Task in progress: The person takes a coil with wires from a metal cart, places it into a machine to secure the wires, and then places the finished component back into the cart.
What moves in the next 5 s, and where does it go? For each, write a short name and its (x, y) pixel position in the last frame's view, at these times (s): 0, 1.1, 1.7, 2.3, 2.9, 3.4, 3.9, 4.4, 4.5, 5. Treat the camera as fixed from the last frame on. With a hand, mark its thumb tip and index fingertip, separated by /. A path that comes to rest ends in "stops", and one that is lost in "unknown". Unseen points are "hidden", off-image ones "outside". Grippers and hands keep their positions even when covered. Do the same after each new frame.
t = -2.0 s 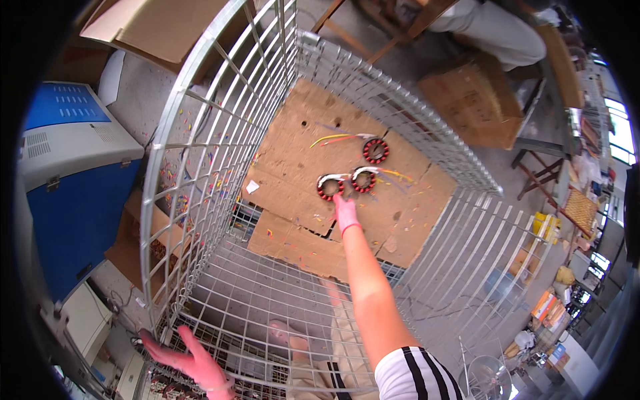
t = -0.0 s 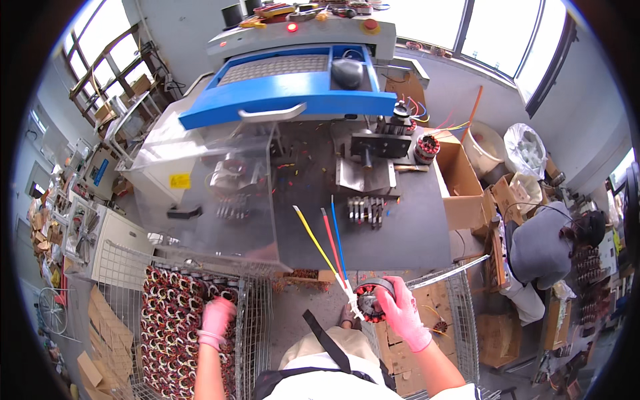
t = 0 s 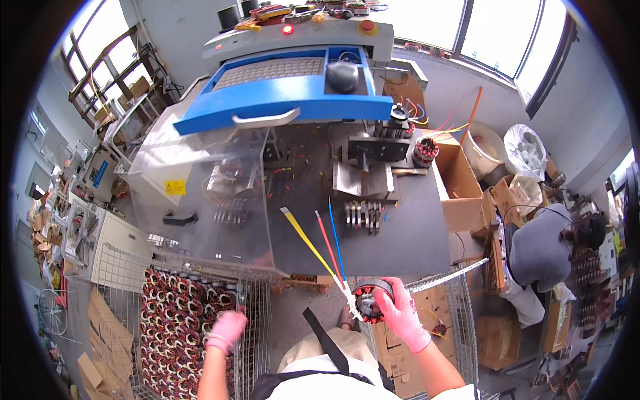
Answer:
red stator coil with wires: (373, 301) (364, 165) stops
left hand: (238, 317)/(236, 318) (342, 210)/(341, 204) (360, 250)/(360, 230) (318, 170)/(321, 169) (358, 250)/(356, 228) (357, 238)/(351, 224) (352, 217)/(354, 210) (355, 257)/(349, 233) (356, 256)/(351, 232) (353, 277)/(347, 255)
right hand: (377, 293)/(384, 280) (370, 165)/(374, 150) (360, 201)/(363, 198) (359, 196)/(362, 197) (361, 199)/(365, 198) (357, 204)/(360, 201) (337, 186)/(336, 197) (355, 207)/(360, 203) (354, 207)/(361, 204) (379, 173)/(381, 158)

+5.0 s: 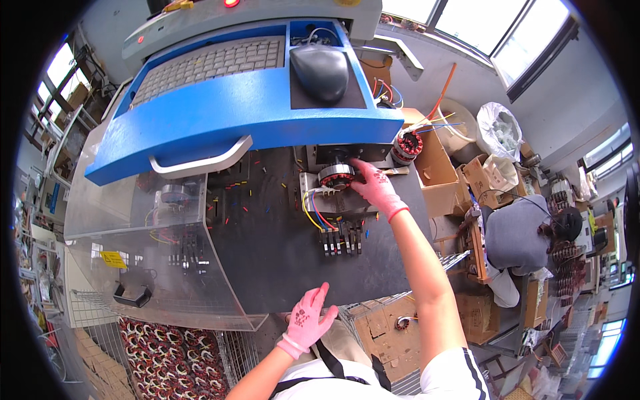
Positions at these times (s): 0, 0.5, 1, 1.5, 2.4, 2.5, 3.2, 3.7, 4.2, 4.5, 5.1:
red stator coil with wires: (174, 194) (174, 194) (174, 194) (174, 194) (174, 194) (180, 193) (227, 391) outside outside (206, 378) (210, 374)
clear sliding safety cover: (148, 250) (148, 250) (195, 244) (358, 211) (368, 248) stops
left hand: (336, 310)/(325, 286) (321, 330)/(313, 308) (265, 353)/(259, 340) (195, 295)/(178, 280) (200, 279)/(189, 261) (202, 277)/(190, 258) (203, 394)/(226, 368) outside outside outside outside
right hand: (352, 183)/(352, 162) (331, 212)/(333, 197) (287, 322)/(284, 318) (460, 265)/(467, 256) (177, 192)/(182, 185) (183, 191)/(178, 171) (196, 343)/(195, 338) outside outside (215, 379)/(209, 378) (218, 374)/(213, 374)

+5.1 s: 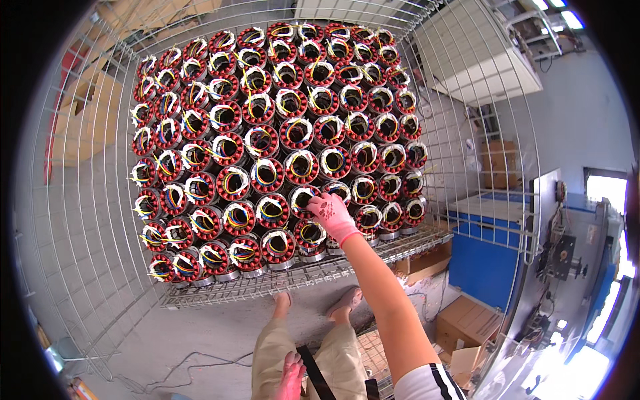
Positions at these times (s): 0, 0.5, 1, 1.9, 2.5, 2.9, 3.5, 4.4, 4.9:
red stator coil with wires: (369, 376) (369, 376) (369, 376) (391, 391) outside outside (560, 350) (574, 255) (575, 256)
left hand: (300, 369)/(293, 352) (323, 366)/(322, 348) (426, 384)/(443, 369) (429, 374)/(448, 362) (519, 369)/(506, 381) (544, 280)/(542, 289) (565, 303)/(556, 306) (555, 251)/(555, 246) (523, 269)/(531, 259)
right hand: (314, 219)/(309, 209) (416, 311)/(422, 304) (347, 391)/(343, 390) (379, 382)/(379, 377) outside outside/(503, 394) (547, 336)/(541, 331) (560, 253)/(561, 254) (553, 254)/(549, 253)

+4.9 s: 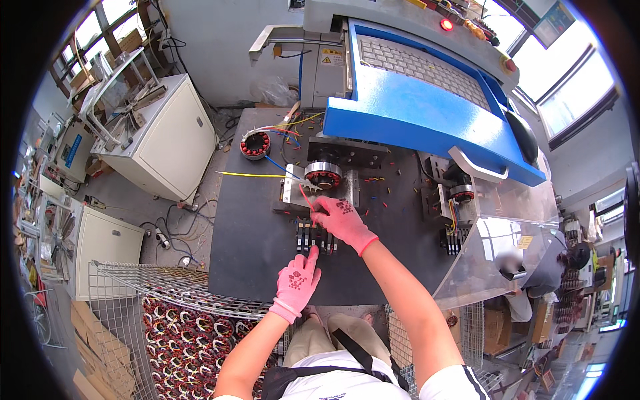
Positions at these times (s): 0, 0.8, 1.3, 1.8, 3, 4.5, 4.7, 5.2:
clear sliding safety cover: (505, 250) (505, 250) (505, 250) (505, 250) (505, 250) (304, 230) (311, 238) (311, 238)
left hand: (318, 271)/(313, 249) (267, 185)/(298, 175) (313, 274)/(306, 250) (233, 192)/(239, 186) (305, 268)/(289, 244) (445, 284)/(448, 263) (447, 270)/(444, 255) (450, 269)/(449, 249)
right hand: (314, 215)/(315, 214) (303, 186)/(294, 209) (312, 217)/(316, 216) (307, 212)/(309, 211) (329, 234)/(330, 222) (402, 305)/(394, 298) (442, 245)/(448, 226) (460, 199)/(463, 182)

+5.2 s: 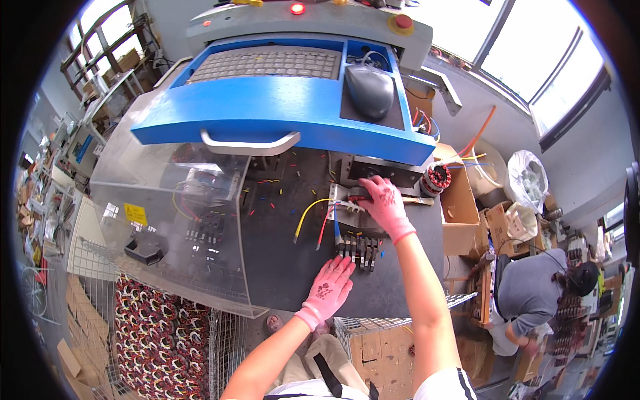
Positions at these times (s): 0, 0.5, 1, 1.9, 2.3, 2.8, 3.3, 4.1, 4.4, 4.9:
red stator coil with wires: (364, 196) (284, 370) outside (187, 351) (190, 347) (190, 358) hidden hidden hidden hidden
red stator coil with wires: (412, 349) (412, 349) (412, 349) (412, 349) (412, 349) (412, 349) (412, 349) (415, 342) (404, 359) (411, 385)
left hand: (348, 286)/(347, 263) (253, 366)/(292, 349) outside outside outside outside (277, 389)/(272, 373) unknown
right hand: (358, 203)/(362, 182) (291, 326)/(284, 319) outside (195, 354)/(192, 352) (197, 353)/(193, 348) (190, 356)/(186, 350) (412, 381)/(409, 381) (395, 350)/(397, 347) (397, 353)/(394, 354) (418, 379)/(413, 377)

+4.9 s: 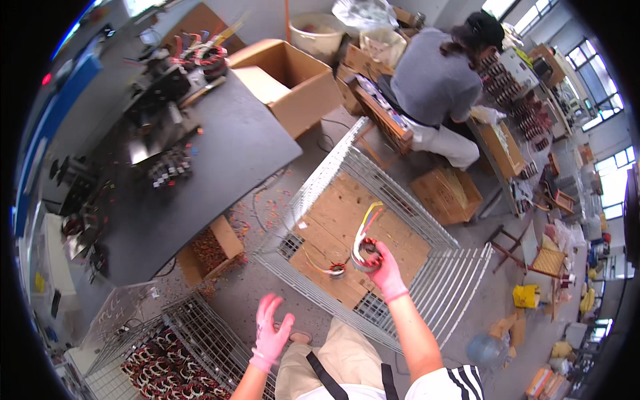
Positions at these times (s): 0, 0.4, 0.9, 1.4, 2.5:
red stator coil with wires: (367, 255) (253, 366) (218, 373) (171, 268) (140, 131)
left hand: (289, 316)/(279, 298) (191, 359)/(218, 366) (115, 395)/(121, 393) (105, 256)/(118, 257) (148, 190)/(145, 183)
right hand: (378, 243)/(370, 245) (245, 370)/(248, 340) (196, 384)/(195, 359) (163, 261)/(164, 232) (141, 162)/(147, 166)

